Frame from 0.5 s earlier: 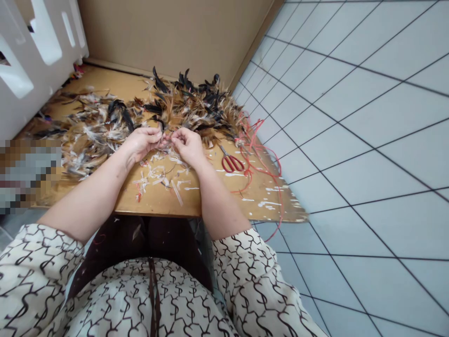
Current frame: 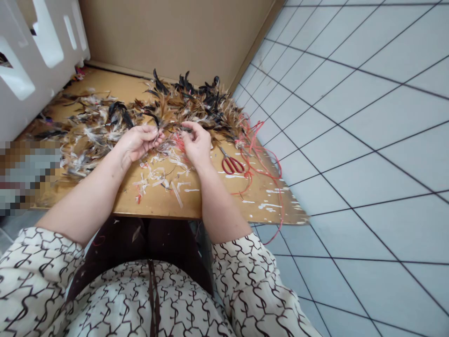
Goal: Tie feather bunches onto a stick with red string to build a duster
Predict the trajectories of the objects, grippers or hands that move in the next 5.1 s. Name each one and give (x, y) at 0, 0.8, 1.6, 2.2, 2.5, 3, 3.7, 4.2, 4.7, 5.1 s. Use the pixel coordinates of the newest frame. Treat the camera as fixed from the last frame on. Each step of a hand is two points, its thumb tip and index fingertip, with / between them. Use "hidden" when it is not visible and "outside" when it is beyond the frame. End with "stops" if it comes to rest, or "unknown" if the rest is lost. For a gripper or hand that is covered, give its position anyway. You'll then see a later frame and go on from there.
small bunch of brown and black feathers: (162, 122) (156, 113) (165, 130) (163, 133) (164, 131) (177, 154) (163, 132) (181, 131) (164, 130) (174, 156)
short piece of red string: (163, 137) (159, 132) (163, 144) (160, 144) (166, 144) (174, 145) (172, 144) (171, 144) (160, 143) (170, 149)
left hand: (158, 134)/(158, 133) (155, 126)/(153, 129) (167, 144)/(163, 144) (157, 143)/(156, 147) (156, 151)/(159, 153) (170, 156)/(168, 156) (157, 147)/(159, 148) (170, 144)/(164, 144) (156, 146)/(158, 146) (165, 162)/(164, 163)
right hand: (181, 131)/(177, 125) (167, 141)/(167, 145) (167, 142)/(164, 144) (164, 146)/(162, 148) (163, 146)/(159, 150) (172, 145)/(173, 148) (163, 149)/(159, 154) (168, 140)/(175, 141) (163, 146)/(161, 151) (168, 150)/(171, 152)

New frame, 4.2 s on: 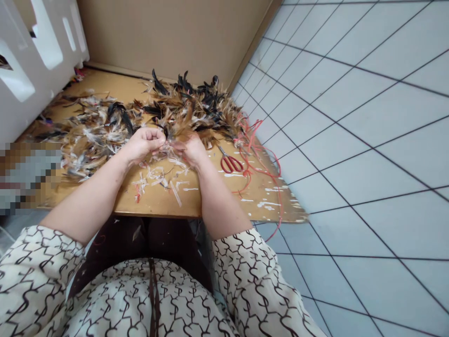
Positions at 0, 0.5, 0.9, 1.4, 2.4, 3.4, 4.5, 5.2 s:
small bunch of brown and black feathers: (179, 131) (162, 130) (172, 156) (165, 130) (165, 125) (165, 129) (167, 132) (165, 134)
short piece of red string: (169, 143) (159, 143) (168, 148) (158, 144) (161, 139) (163, 140) stops
left hand: (168, 144)/(162, 144) (155, 146)/(157, 146) (164, 162)/(162, 162) (161, 143)/(157, 141) (162, 140)/(157, 138) (162, 143)/(160, 139) (163, 146)/(162, 143) (172, 145)/(165, 150)
right hand: (166, 140)/(174, 141) (161, 146)/(160, 150) (167, 150)/(170, 152) (154, 142)/(161, 147) (159, 136)/(163, 144) (161, 141)/(163, 136) (163, 138)/(162, 142) (162, 138)/(169, 139)

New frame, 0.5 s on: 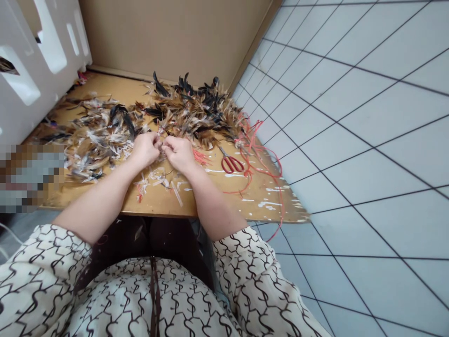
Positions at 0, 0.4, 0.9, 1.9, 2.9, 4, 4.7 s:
small bunch of brown and black feathers: (163, 131) (174, 157) (167, 132) (166, 126) (166, 131) (168, 134) (166, 135)
short piece of red string: (160, 144) (169, 149) (160, 145) (162, 141) (164, 141) stops
left hand: (157, 147)/(158, 147) (165, 162)/(164, 163) (162, 144)/(158, 142) (163, 141)/(159, 139) (163, 144)/(161, 140) (164, 147)/(163, 144) (173, 146)/(166, 151)
right hand: (162, 147)/(161, 151) (168, 151)/(171, 153) (155, 143)/(162, 147) (160, 137)/(164, 145) (162, 142)/(165, 137) (164, 139)/(164, 143) (164, 139)/(170, 140)

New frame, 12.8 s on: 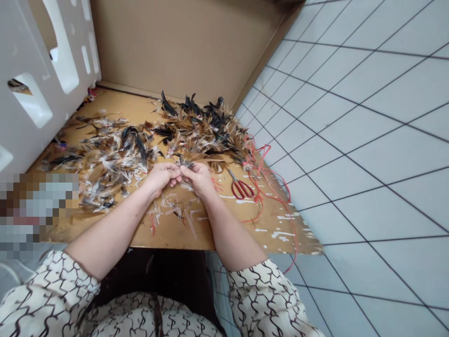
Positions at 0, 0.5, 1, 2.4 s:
small bunch of brown and black feathers: (186, 165) (192, 165) (191, 168) (180, 147)
left hand: (182, 173)/(179, 174) (190, 176)/(183, 177) (187, 174)/(182, 178) (157, 163)/(159, 161)
right hand: (179, 165)/(183, 173) (180, 168)/(185, 179) (181, 167)/(185, 178) (186, 150)/(188, 144)

